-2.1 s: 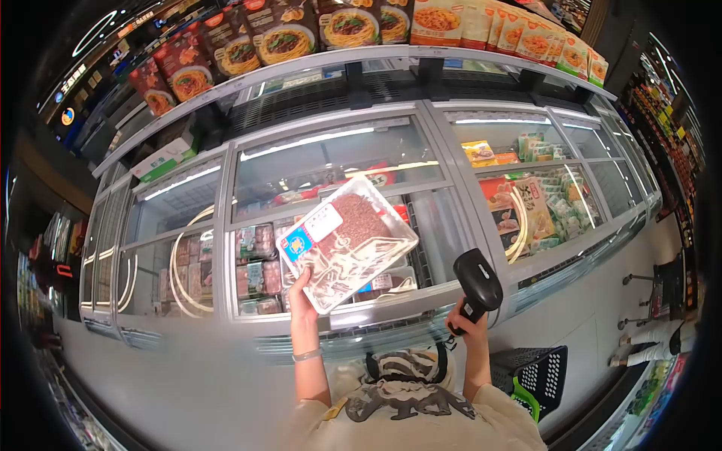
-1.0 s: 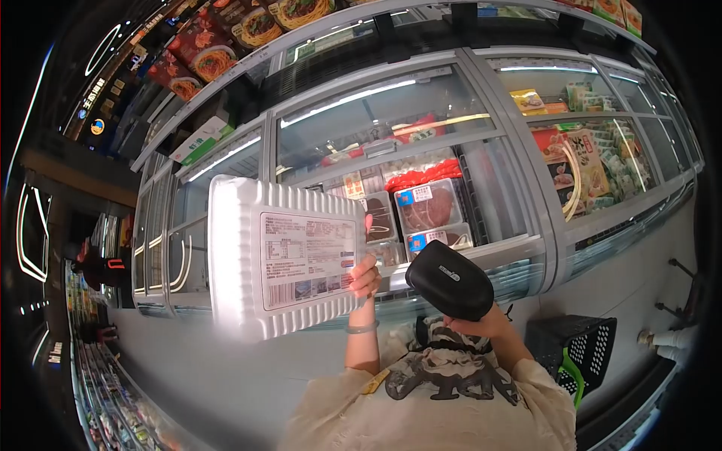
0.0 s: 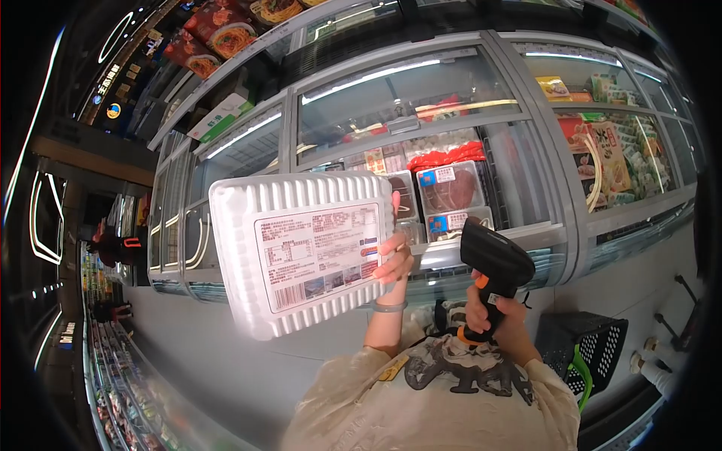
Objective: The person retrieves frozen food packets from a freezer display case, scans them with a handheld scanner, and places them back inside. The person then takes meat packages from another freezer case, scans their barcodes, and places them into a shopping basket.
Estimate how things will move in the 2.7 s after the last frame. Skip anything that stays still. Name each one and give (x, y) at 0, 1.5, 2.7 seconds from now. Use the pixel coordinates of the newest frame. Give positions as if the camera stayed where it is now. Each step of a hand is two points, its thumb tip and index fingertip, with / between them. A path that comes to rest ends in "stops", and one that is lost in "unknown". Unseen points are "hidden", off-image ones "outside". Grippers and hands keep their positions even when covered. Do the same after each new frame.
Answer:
black handheld barcode scanner: (494, 265) (588, 249) (566, 191)
white steak tray with blue label: (305, 254) (393, 201) (445, 164)
left hand: (366, 227)/(395, 196) (342, 213)/(359, 205) (429, 187)/(423, 181)
right hand: (503, 301)/(473, 274) (583, 278)/(569, 247) (566, 209)/(557, 196)

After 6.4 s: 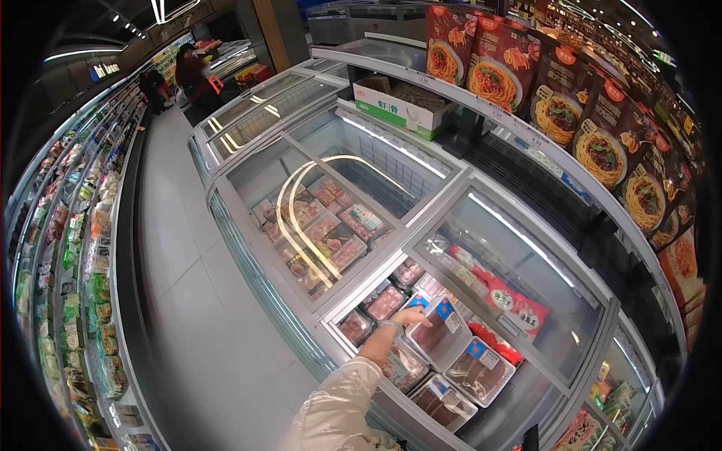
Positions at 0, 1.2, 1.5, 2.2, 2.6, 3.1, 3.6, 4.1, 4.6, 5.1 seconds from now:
white steak tray with blue label: hidden (433, 437) (417, 442) (336, 388) (302, 350) (300, 378) (295, 376) (298, 376) (303, 358) (398, 411)

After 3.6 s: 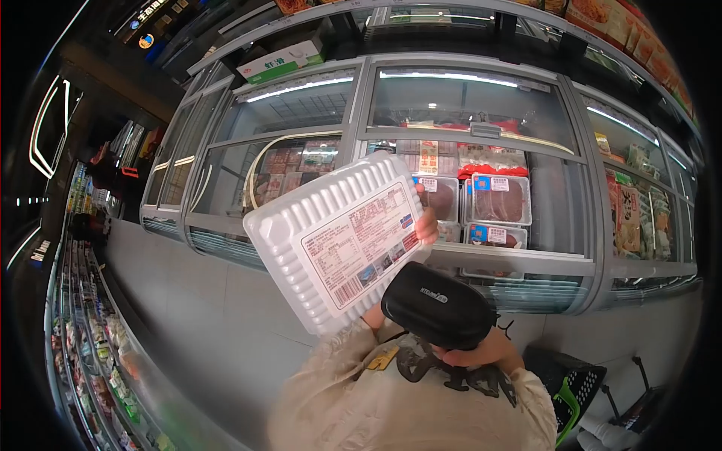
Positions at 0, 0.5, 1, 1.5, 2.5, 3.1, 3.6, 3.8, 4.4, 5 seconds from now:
black handheld barcode scanner: (438, 308) (429, 312) (501, 253) (532, 248) (584, 428) (582, 418) (580, 398) (583, 384) (553, 373) (509, 406)
white steak tray with blue label: (336, 242) (338, 241) (338, 255) (451, 239) (453, 238) (435, 225) (434, 226) (422, 226) (379, 227) (357, 335)
black shopping basket with green handle: (563, 387) (563, 387) (563, 387) (563, 387) (564, 387) (563, 388) (547, 387) (540, 380) (539, 372) (536, 388)
left hand: (379, 202)/(425, 187) (381, 195)/(425, 179) (373, 233)/(392, 228) (401, 242)/(407, 238) (397, 250)/(402, 242) (383, 244)/(387, 232) (380, 242)/(387, 234) (367, 244)/(374, 235) (332, 256)/(339, 245) (316, 368)/(321, 350)
right hand: (447, 359)/(434, 324) (437, 367)/(422, 323) (484, 297)/(483, 270) (512, 269)/(517, 248) (579, 421)/(583, 431) (576, 417)/(580, 417) (570, 403)/(576, 400) (572, 390)/(578, 387) (549, 379)/(558, 372) (501, 424)/(507, 408)

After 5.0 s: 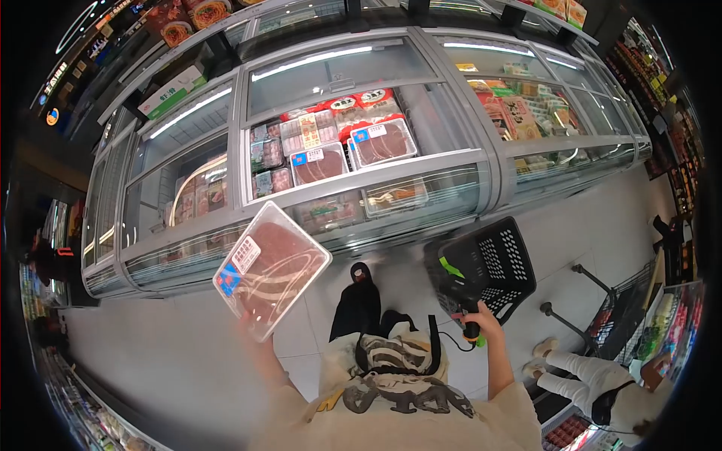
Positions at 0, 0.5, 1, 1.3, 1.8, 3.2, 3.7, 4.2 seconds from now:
black handheld barcode scanner: (463, 299) (422, 307) (318, 323) (256, 336) (230, 350) (496, 277) (488, 262) (487, 259)
white steak tray with blue label: (272, 271) (240, 342) (208, 372) (209, 382) (225, 418) (354, 314) (363, 294) (362, 288)
black shopping basket with green handle: (482, 273) (455, 301) (392, 327) (344, 330) (319, 330) (331, 303) stops
left hand: (245, 314)/(247, 299) (226, 385)/(227, 369) (199, 403)/(201, 390) (203, 416)/(202, 407) outside/(224, 443) (355, 320)/(352, 324) (370, 303)/(367, 301) (367, 307)/(370, 306)
right hand: (465, 319)/(462, 302) (424, 330)/(422, 317) (319, 345)/(317, 329) (261, 357)/(258, 341) (240, 369)/(237, 354) (491, 301)/(493, 285) (482, 281)/(486, 270) (481, 278)/(483, 267)

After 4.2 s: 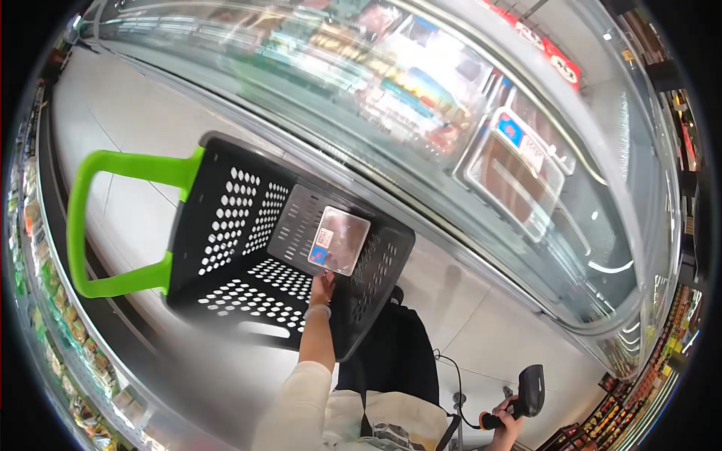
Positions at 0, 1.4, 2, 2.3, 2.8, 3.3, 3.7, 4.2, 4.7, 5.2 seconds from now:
black handheld barcode scanner: (528, 393) hidden hidden hidden hidden hidden hidden (349, 281) (429, 270) (439, 272)
white steak tray with blue label: (550, 111) (550, 111) (550, 111) (558, 120) (579, 117) hidden hidden (284, 357) (321, 253) (329, 245)
left hand: (324, 270)/(328, 269) (566, 58)/(544, 68) (534, 75)/(525, 96) (560, 87)/(528, 91) (577, 99)/(558, 99) unknown

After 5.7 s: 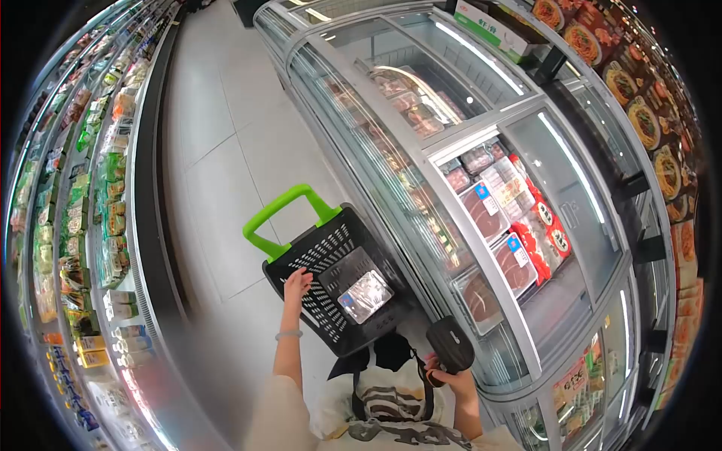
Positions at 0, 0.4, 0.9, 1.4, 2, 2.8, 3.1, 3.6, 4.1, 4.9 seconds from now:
black handheld barcode scanner: (449, 346) (475, 354) (404, 412) (402, 400) (394, 370) (454, 372) (534, 363) (572, 355) (567, 329) (584, 303)
black shopping basket with green handle: (338, 282) (336, 281) (339, 281) (304, 256) (273, 227) (277, 213) (298, 208) (311, 184) stops
left hand: (299, 273)/(306, 270) (256, 223)/(250, 211) (272, 211)/(267, 208) (213, 214)/(210, 215) (209, 272)/(210, 276) (263, 253)/(262, 253) (266, 247)/(269, 246) (416, 169)/(419, 165) (482, 224)/(480, 216) (466, 219)/(471, 219)
right hand: (434, 372)/(434, 353) (446, 376)/(461, 354) (373, 415)/(394, 406) (368, 405)/(393, 392) (360, 378)/(384, 364) (421, 381)/(445, 366) (507, 375)/(523, 361) (551, 362)/(563, 351) (548, 327)/(559, 322) (567, 299)/(574, 298)

